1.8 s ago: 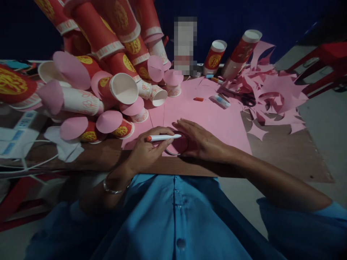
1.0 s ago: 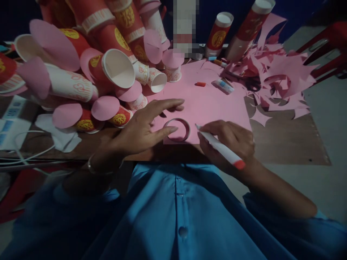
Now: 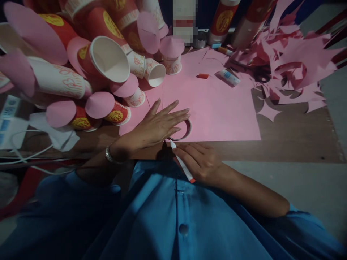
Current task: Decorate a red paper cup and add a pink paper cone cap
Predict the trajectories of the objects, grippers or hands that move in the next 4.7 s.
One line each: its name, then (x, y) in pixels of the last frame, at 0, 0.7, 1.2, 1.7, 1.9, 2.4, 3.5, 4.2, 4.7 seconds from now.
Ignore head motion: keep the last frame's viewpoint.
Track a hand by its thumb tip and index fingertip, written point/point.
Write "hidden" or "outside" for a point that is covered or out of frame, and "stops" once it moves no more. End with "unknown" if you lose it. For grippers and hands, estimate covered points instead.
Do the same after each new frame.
white marker with red end: (182, 163) (190, 157) (204, 151) (214, 145) (276, 128) (225, 62) (232, 39) (220, 63) (204, 72)
small red marker cap: (202, 76) (202, 76) (202, 76) (202, 76) (202, 76) (202, 76) (179, 80) (182, 87) (175, 81)
left hand: (177, 128)/(190, 116) (177, 127)/(192, 115) (178, 127)/(191, 115) (178, 127)/(191, 116) (178, 127)/(192, 115) (179, 131)/(190, 117) (177, 66)/(177, 74) (185, 84)/(179, 79) (178, 76)/(173, 74)
right hand: (175, 157)/(173, 152) (182, 154)/(177, 151) (194, 151)/(187, 147) (202, 145)/(196, 142) (247, 127)/(241, 122) (213, 77)/(210, 62) (213, 82)/(202, 63) (205, 78)/(197, 84) (200, 88)/(197, 88)

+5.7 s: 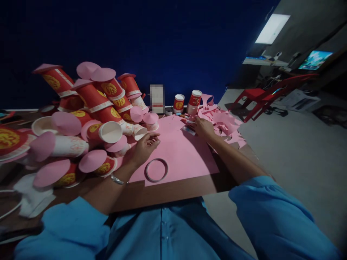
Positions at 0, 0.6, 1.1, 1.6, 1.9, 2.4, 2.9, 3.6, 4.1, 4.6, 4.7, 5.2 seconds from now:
dark bangle-like ring: (156, 170) (156, 170) (156, 170) (156, 170) (156, 170) (156, 170) (156, 170) (151, 170) (188, 150) (203, 122) (201, 119) (200, 121)
black-handled scissors: hidden hidden hidden (205, 123) (204, 121) (209, 121) (187, 138) (188, 152) (198, 144) (210, 119) (208, 117) (208, 116)
left hand: (161, 142)/(159, 136) (157, 142)/(159, 138) (156, 143)/(159, 139) (157, 143)/(159, 140) (157, 143)/(159, 142) (157, 143)/(160, 142) (159, 154)/(161, 150) (141, 164)/(140, 167) (157, 175)/(157, 162) (152, 176)/(154, 169) (152, 166)/(147, 154) (152, 162)/(147, 151)
right hand: (192, 123)/(193, 121) (188, 129)/(188, 128) (198, 129)/(197, 125) (201, 132)/(203, 126) (201, 131)/(203, 125) (211, 123)/(210, 123) (188, 145)/(185, 138) (187, 162)/(184, 152) (197, 149)/(197, 143) (208, 121)/(210, 118) (206, 121)/(208, 117) (205, 118)/(207, 116)

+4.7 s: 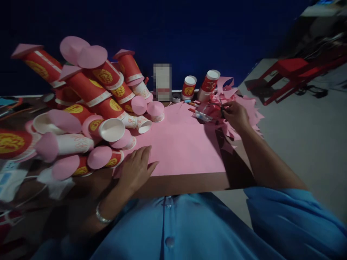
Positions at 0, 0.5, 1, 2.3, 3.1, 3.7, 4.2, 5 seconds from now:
dark bangle-like ring: (213, 110) (211, 113) hidden (198, 117) stops
black-handled scissors: (221, 107) (222, 108) hidden (197, 168) (183, 176) (177, 197) (198, 188) (199, 141)
pink paper sheet: (185, 147) (185, 147) (185, 147) (186, 157) (187, 154) (190, 161) (200, 160) (196, 148)
left hand: (156, 161)/(152, 148) (156, 156)/(152, 144) (158, 163)/(154, 148) (162, 171)/(167, 165) (159, 167)/(159, 157) (160, 171)/(155, 176) (172, 173)/(180, 160) (172, 151)/(174, 149)

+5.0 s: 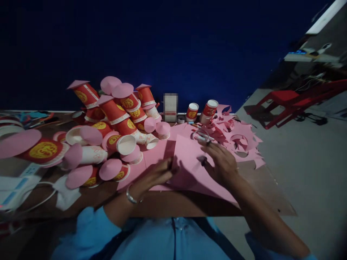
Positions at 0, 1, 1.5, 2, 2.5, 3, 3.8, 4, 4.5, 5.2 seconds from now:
black-handled scissors: (202, 160) (193, 140) (196, 139) (194, 138) (195, 139) (198, 138) (243, 139) (240, 174) (237, 188) (190, 201)
pink paper sheet: (200, 168) (195, 170) (195, 170) (195, 170) (196, 169) (196, 168) (201, 153) (194, 169) (195, 146) (193, 148)
left hand: (177, 169)/(178, 167) (174, 115)/(174, 103) (173, 146)/(173, 135) (174, 166)/(169, 152) (181, 151)/(174, 143) (182, 148)/(179, 147) (179, 159)/(176, 164) (175, 168)/(174, 172) (168, 155)/(169, 153) (176, 156)/(175, 149)
right hand: (201, 160)/(197, 153) (196, 146)/(192, 140) (198, 144)/(194, 138) (195, 144)/(193, 138) (195, 144)/(194, 137) (197, 143)/(197, 136) (224, 147)/(231, 134) (228, 183)/(229, 167) (228, 203)/(223, 186) (193, 213)/(183, 207)

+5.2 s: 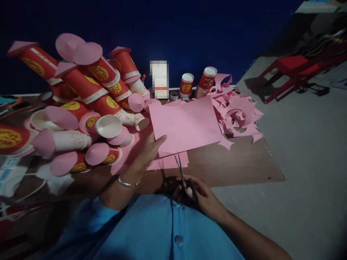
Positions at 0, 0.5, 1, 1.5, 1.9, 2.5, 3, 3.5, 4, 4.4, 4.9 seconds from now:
black-handled scissors: (183, 178) (186, 166) (188, 166) (189, 166) (190, 166) (189, 166) (189, 166) stops
pink paper sheet: (185, 126) (186, 129) (186, 129) (187, 129) (187, 129) (187, 129) (187, 129) (188, 129) (188, 130) (189, 132) (188, 134)
left hand: (168, 135)/(166, 128) (176, 146)/(169, 130) (176, 147)/(170, 133) (178, 148)/(172, 134) (178, 147)/(172, 132) (177, 146)/(172, 132) (177, 147)/(171, 130) (176, 146)/(172, 131) (174, 146)/(170, 129) stops
right hand: (184, 189)/(176, 183) (186, 173)/(178, 169) (187, 173)/(180, 170) (189, 172)/(183, 170) (189, 172)/(183, 170) (189, 171)/(183, 170) (189, 171)/(183, 170) (188, 172)/(182, 171) stops

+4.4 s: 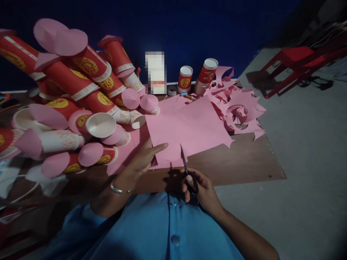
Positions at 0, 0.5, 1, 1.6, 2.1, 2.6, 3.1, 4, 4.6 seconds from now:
pink paper sheet: (187, 130) (187, 132) (186, 135) (185, 138) (186, 140) (186, 140) (187, 142) (188, 147) (190, 148)
left hand: (171, 143)/(168, 128) (171, 146)/(166, 127) (169, 146)/(166, 128) (168, 148)/(164, 128) (168, 150)/(166, 129) (167, 151)/(167, 132) (168, 152)/(168, 133) (170, 155)/(172, 137) (171, 156)/(173, 136)

